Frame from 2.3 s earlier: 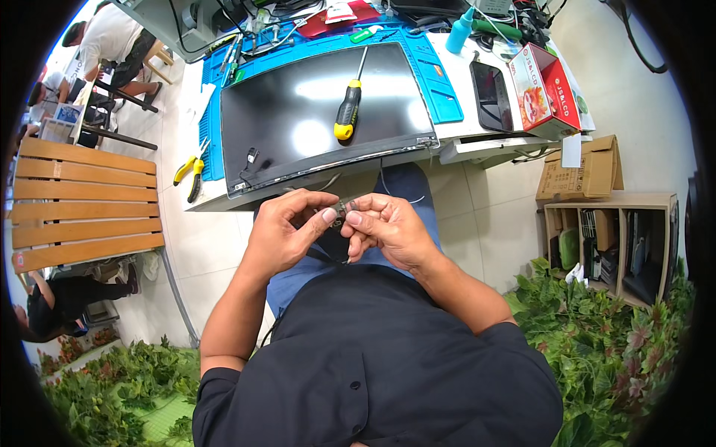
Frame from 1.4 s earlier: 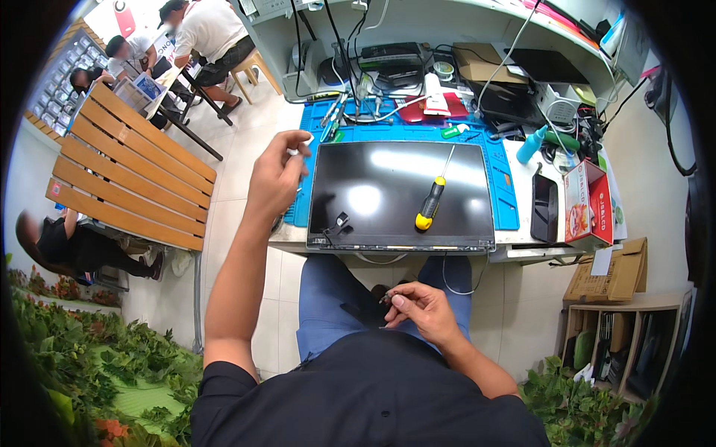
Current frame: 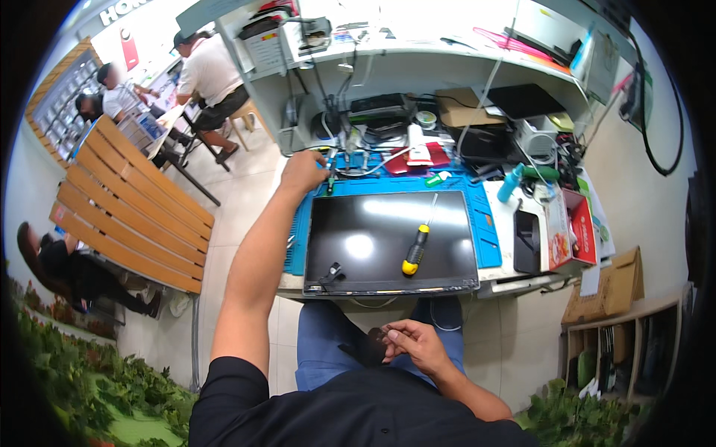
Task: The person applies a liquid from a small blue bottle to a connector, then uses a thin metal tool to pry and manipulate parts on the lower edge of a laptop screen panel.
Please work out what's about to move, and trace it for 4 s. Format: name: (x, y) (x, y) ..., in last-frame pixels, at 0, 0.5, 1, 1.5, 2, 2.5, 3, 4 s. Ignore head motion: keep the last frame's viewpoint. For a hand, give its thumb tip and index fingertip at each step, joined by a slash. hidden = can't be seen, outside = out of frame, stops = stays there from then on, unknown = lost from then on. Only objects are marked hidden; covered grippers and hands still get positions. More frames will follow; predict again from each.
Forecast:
small metal hinge: (378, 334) (396, 350) (526, 329) (537, 331) (531, 336) (531, 337) (499, 346) (503, 344)
small blue bottle: (510, 184) (510, 184) (505, 168) (544, 300) (548, 322) (543, 319) (498, 177) (514, 192)
left hand: (323, 171)/(319, 164) (475, 214)/(473, 174) (505, 171)/(502, 155) (520, 281)/(545, 283) (531, 302)/(548, 308) (527, 304)/(542, 300) (495, 192)/(493, 169) (329, 181)/(317, 170)
right hand: (391, 331)/(381, 329) (399, 351)/(392, 350) (534, 329)/(528, 317) (533, 332)/(532, 322) (525, 336)/(525, 327) (526, 333)/(524, 326) (495, 346)/(497, 345) (499, 343)/(498, 345)

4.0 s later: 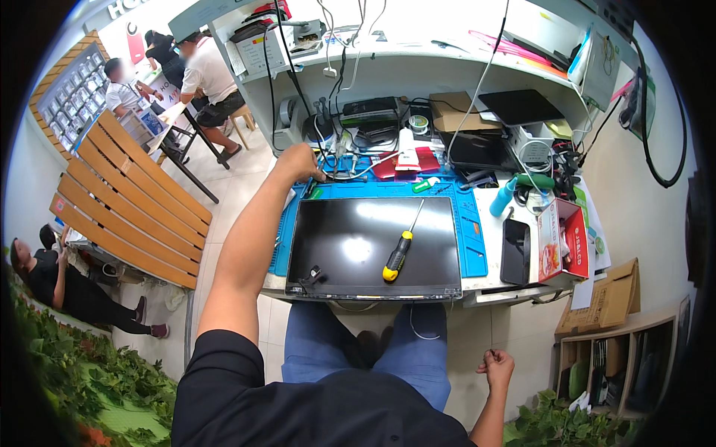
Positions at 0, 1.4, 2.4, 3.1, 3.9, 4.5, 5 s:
small metal hinge: (491, 354) (487, 350) (498, 368) (492, 371) (499, 373) (499, 379) (499, 359)
small white-headed brush: hidden hidden (495, 361) (486, 346) (499, 368) (501, 372) hidden
left hand: (322, 180)/(311, 169) (275, 196)/(281, 188) (456, 359)/(490, 358) (448, 348)/(480, 345) (463, 363)/(491, 357) (462, 373)/(492, 367) (280, 172)/(285, 158)
right hand: (487, 352)/(486, 354) (482, 351)/(482, 346) (496, 369)/(492, 360) (493, 376)/(490, 363) (495, 381)/(499, 374) (502, 390)/(502, 382) (500, 360)/(500, 353)

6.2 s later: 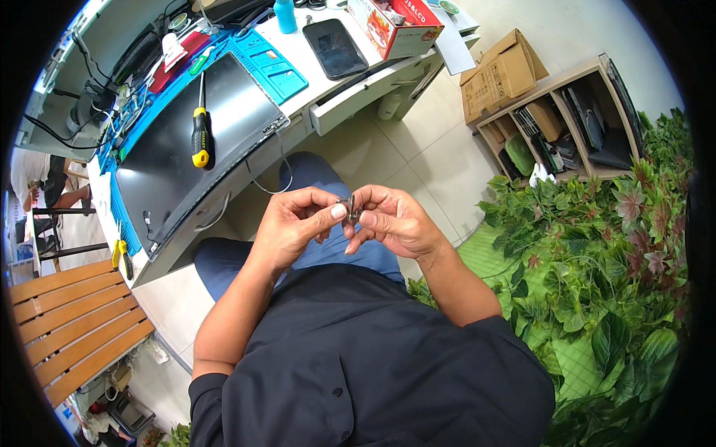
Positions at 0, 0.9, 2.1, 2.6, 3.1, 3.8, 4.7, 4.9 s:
small metal hinge: (351, 209) (352, 195) (353, 205) (351, 203) (353, 202) (280, 135) stops
left hand: (342, 206)/(337, 213) (347, 203)/(347, 207) (349, 204)/(342, 213) (343, 203)/(339, 209) (350, 219)/(338, 225) (268, 145)/(265, 136) stops
right hand: (367, 213)/(349, 206) (353, 211)/(361, 194) (350, 214)/(354, 200) (353, 212)/(354, 202) (360, 201)/(357, 198) (295, 129)/(287, 144) stops

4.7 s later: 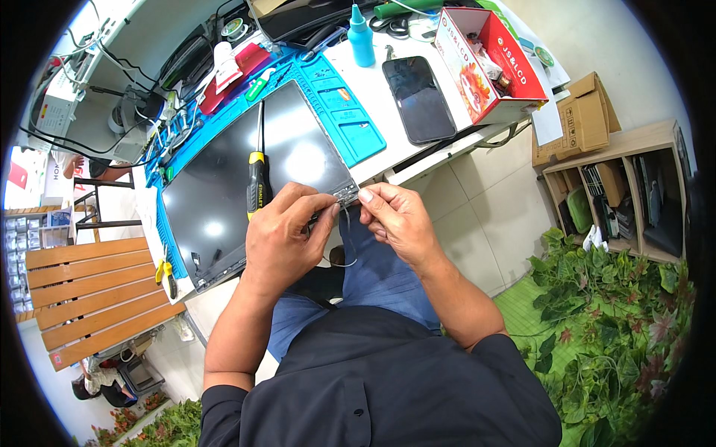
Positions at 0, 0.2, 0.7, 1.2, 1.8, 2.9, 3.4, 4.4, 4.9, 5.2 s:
small metal hinge: (346, 196) (346, 196) (347, 196) (385, 227) (321, 284) (115, 265) (191, 311) hidden hidden hidden
left hand: (331, 207)/(330, 200) (332, 208)/(331, 201) (333, 209)/(332, 203) (359, 269)/(355, 253) (315, 299)/(302, 284) (119, 268)/(122, 255) (191, 314)/(188, 299) (205, 300)/(205, 283) stops
right hand: (363, 191)/(352, 199) (364, 191)/(353, 200) (363, 192)/(352, 202) (388, 230)/(385, 201) (336, 290)/(329, 274) (443, 249)/(443, 247) (424, 257)/(433, 261) (242, 291)/(244, 292) (235, 274)/(239, 290) (236, 278)/(238, 290)

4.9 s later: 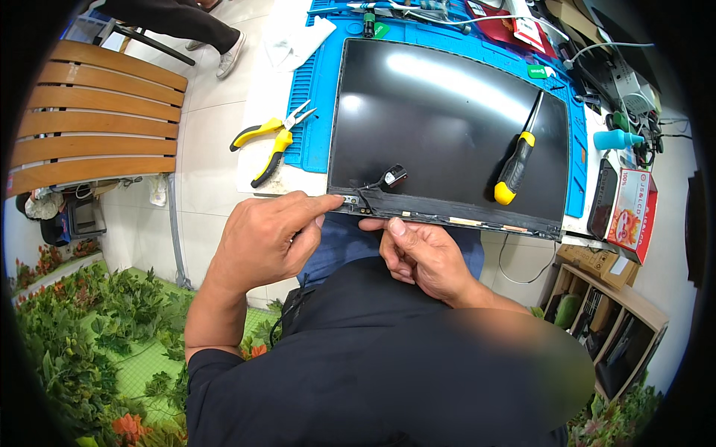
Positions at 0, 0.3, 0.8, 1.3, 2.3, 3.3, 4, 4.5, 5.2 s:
small metal hinge: hidden hidden hidden (308, 198) hidden (340, 257) (360, 268) (363, 270) (372, 267)
left hand: (313, 218)/(337, 200) (317, 220)/(344, 199) (319, 219)/(342, 201) (307, 205)/(316, 190) (317, 214)/(330, 195) (337, 267)/(340, 245) (352, 279)/(353, 253) (361, 280)/(364, 253) (368, 283)/(371, 259)
right hand: (395, 217)/(359, 227) (388, 219)/(357, 226) (381, 225)/(352, 225) (373, 218)/(361, 233) (366, 227)/(350, 220) (359, 285)/(346, 253) (365, 274)/(370, 273) (369, 277)/(374, 276) (379, 274)/(382, 270)

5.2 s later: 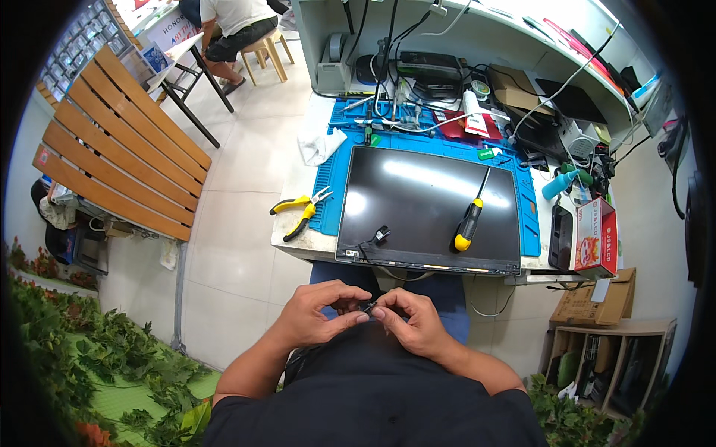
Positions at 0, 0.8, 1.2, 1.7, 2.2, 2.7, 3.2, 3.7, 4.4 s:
small metal hinge: (368, 306) (328, 305) (317, 291) (331, 122) (345, 104) hidden hidden hidden hidden
yellow-handled pliers: (304, 208) (304, 208) (304, 208) (304, 208) (304, 208) (304, 208) (304, 208) (296, 198) (324, 173)
left hand: (365, 317)/(367, 297) (337, 311)/(339, 299) (317, 292)/(321, 278) (337, 130)/(337, 119) (349, 110)/(347, 100) (340, 162)/(336, 150) (292, 214)/(290, 206) (304, 223)/(295, 189) (330, 132)/(334, 127)
right hand: (373, 312)/(375, 312) (355, 310)/(354, 304) (355, 307)/(343, 294) (392, 312)/(372, 291) (420, 315)/(403, 297) (412, 317)/(395, 303) (391, 318)/(379, 303) (432, 322)/(418, 308) (422, 319)/(421, 316)

